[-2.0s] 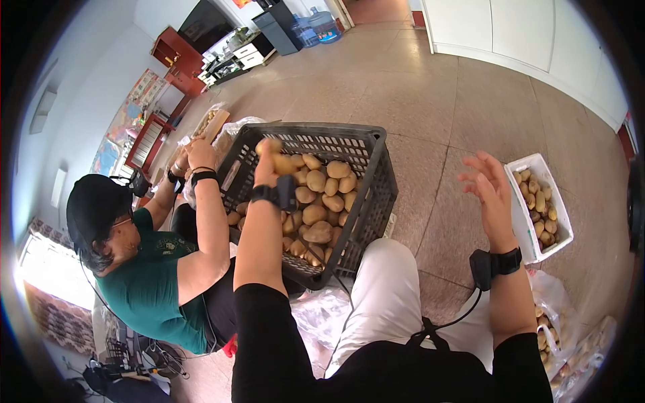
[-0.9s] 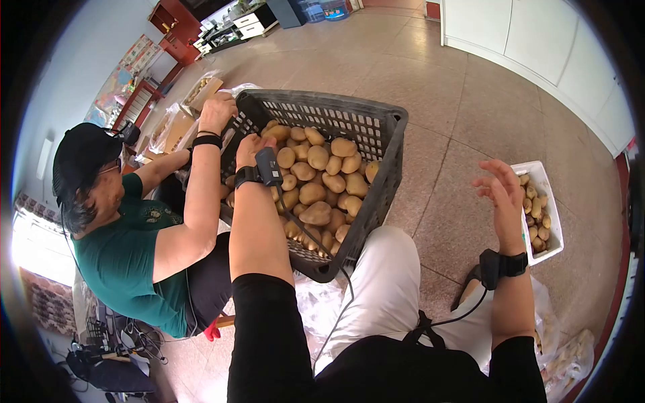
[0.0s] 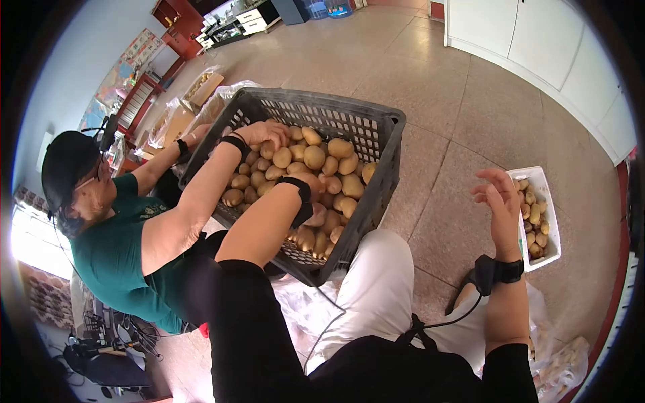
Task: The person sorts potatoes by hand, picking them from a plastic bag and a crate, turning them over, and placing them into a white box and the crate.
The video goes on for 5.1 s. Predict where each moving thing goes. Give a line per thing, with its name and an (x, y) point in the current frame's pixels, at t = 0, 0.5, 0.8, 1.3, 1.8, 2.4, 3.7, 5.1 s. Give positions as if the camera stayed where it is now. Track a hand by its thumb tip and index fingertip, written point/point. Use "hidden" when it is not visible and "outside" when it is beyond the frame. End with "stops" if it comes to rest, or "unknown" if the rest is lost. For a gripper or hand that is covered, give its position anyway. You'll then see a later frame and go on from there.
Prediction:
medium brown potato: (315, 215) (318, 215) (318, 215) (263, 137) (258, 147) (251, 163) stops
plump tan potato: (340, 148) (340, 148) (340, 148) (340, 148) (340, 148) (340, 148) (340, 148) (343, 164)
left hand: (311, 214)/(315, 196) (306, 228)/(325, 205) (305, 221)/(327, 201) (277, 154)/(267, 129) (281, 144)/(269, 134) (300, 182)/(292, 160) (336, 177)/(325, 160) (338, 176)/(335, 146)
right hand: (490, 186)/(486, 173) (480, 190)/(478, 175) (470, 188)/(467, 175) (464, 187)/(459, 178) (454, 187)/(451, 176) (455, 192)/(455, 178) (449, 195)/(448, 183) (445, 197)/(443, 187)

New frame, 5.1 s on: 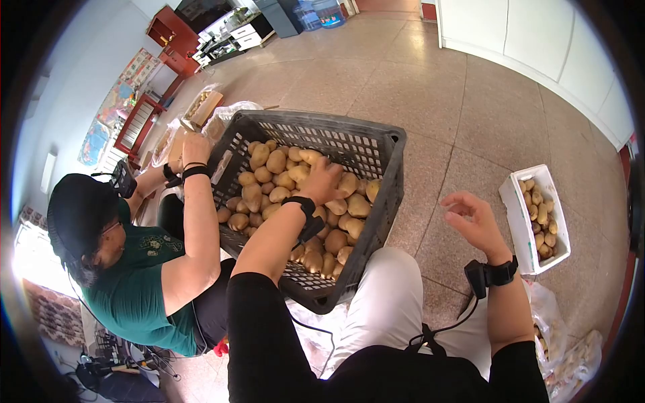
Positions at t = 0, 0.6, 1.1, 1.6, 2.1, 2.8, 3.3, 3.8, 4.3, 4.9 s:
plump tan potato: (346, 183) (334, 173) (333, 171) (342, 182) (280, 140) hidden hidden hidden hidden hidden
left hand: (341, 196)/(337, 166) (334, 216)/(338, 190) (339, 204)/(333, 191) (342, 190)/(331, 181) (292, 144)/(274, 140) (268, 169)/(255, 170) (516, 273)/(531, 267) (528, 325)/(533, 318) (527, 326)/(531, 319) (506, 319)/(508, 317)
right hand: (450, 217)/(447, 206) (450, 220)/(450, 208) (451, 220)/(452, 208) (450, 223)/(450, 209) (449, 224)/(450, 212) (459, 217)/(461, 204) (475, 222)/(473, 218) (480, 226)/(477, 220) (472, 238)/(471, 233) (467, 233)/(467, 229)

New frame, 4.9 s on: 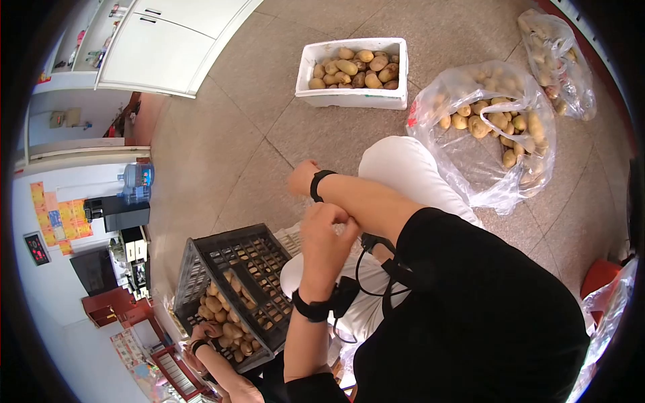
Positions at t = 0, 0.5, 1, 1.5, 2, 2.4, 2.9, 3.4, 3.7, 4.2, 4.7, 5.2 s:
oval tan potato: hidden hidden hidden (239, 267) (239, 267) (239, 267) (236, 268) (240, 271) (248, 270) (206, 303) (204, 313) (206, 317)
left hand: (351, 220)/(345, 219) (391, 237)/(384, 235) (361, 228)/(356, 233) (165, 335)/(165, 330) (253, 297)/(240, 274) (255, 289)/(251, 276) (251, 274)/(248, 270) (259, 296)/(252, 280) (255, 295)/(255, 280) (207, 306)/(197, 310) (205, 310)/(200, 310) (260, 290)/(255, 296)
right hand: (305, 187)/(304, 182) (307, 189)/(304, 185) (301, 191)/(299, 190) (228, 239)/(222, 233) (237, 239)/(230, 236) (243, 245)/(235, 242) (249, 250)/(243, 247) (249, 246)/(241, 243) (249, 248)/(241, 243) (246, 252)/(241, 249) (249, 255)/(242, 253) (252, 251)/(245, 248)

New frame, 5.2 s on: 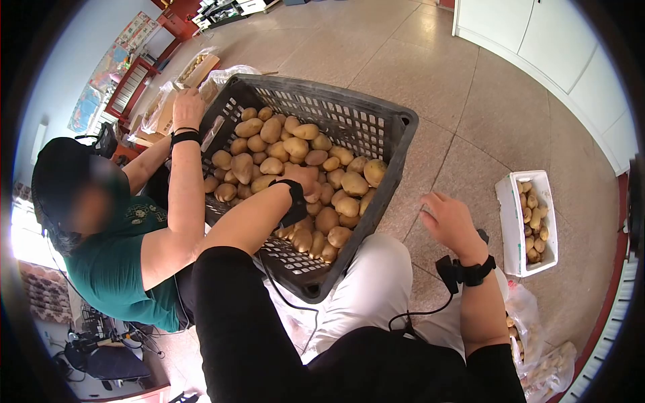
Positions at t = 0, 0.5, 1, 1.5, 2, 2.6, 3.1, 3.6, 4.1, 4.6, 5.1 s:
greenish yellow potato: (304, 184) (318, 183) (332, 181) (274, 149) (270, 151) stops
rounded tan potato: (354, 183) (354, 183) (354, 183) (354, 183) (354, 183) (354, 183) (354, 183) (345, 178) (246, 124) (247, 130) hidden
left hand: (322, 194)/(305, 185) (316, 198)/(305, 186) (333, 189)/(320, 168) (280, 146)/(266, 135) (277, 148)/(265, 139) (346, 198)/(361, 178) (339, 220)/(361, 198) (344, 205)/(354, 190) (261, 133)/(254, 113) (336, 154)/(338, 142) (366, 178)/(369, 156)

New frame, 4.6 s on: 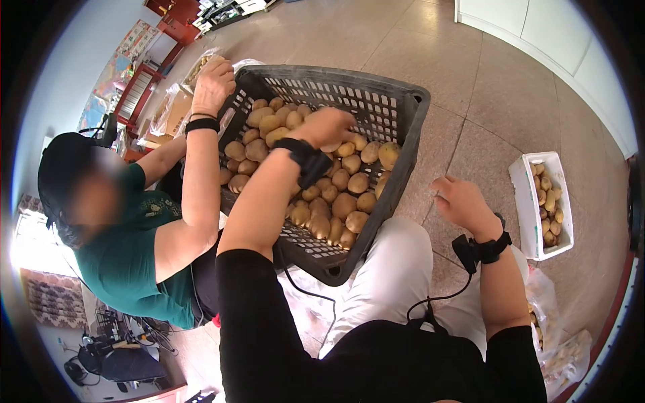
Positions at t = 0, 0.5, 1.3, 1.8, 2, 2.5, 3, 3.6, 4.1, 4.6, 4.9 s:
large round yellow potato: (389, 155) (389, 153) (384, 151) hidden hidden hidden (383, 154) (280, 86) (281, 86) (279, 93) (397, 145)
left hand: (351, 137)/(351, 125) (381, 161)/(383, 139) (380, 165)/(383, 148) (394, 158)/(387, 151) (379, 164)/(377, 157) (389, 167)/(392, 150) (370, 177)/(372, 144) (279, 104)/(260, 85) (287, 108)/(267, 77) (318, 124)/(313, 113) (326, 223)/(333, 208)
right hand: (440, 200)/(438, 188) (441, 198)/(444, 189) (442, 200)/(444, 188) (444, 197)/(445, 189) (447, 199)/(449, 189) (450, 196)/(450, 191) (444, 201)/(447, 193) (444, 199)/(447, 190) (445, 200)/(449, 192) stops

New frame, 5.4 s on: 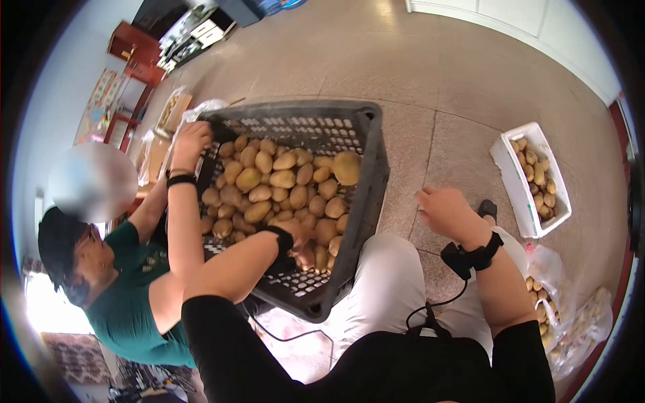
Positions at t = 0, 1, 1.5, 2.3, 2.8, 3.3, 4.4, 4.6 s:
smooth pale yellow potato: hidden hidden hidden (274, 185) (213, 169) (218, 163) hidden hidden
left hand: (293, 253)/(313, 239) (346, 210)/(348, 204) (327, 202)/(332, 195) (285, 202)/(285, 180) (224, 166)/(217, 165) (208, 154)/(209, 155) (319, 253)/(320, 241) (320, 260)/(326, 248)
right hand: (423, 214)/(424, 204) (433, 216)/(433, 214) (435, 215)/(435, 212) (430, 218)/(430, 207) (428, 214)/(431, 206) (424, 216)/(423, 206) (426, 215)/(428, 206) (426, 214)/(430, 206)

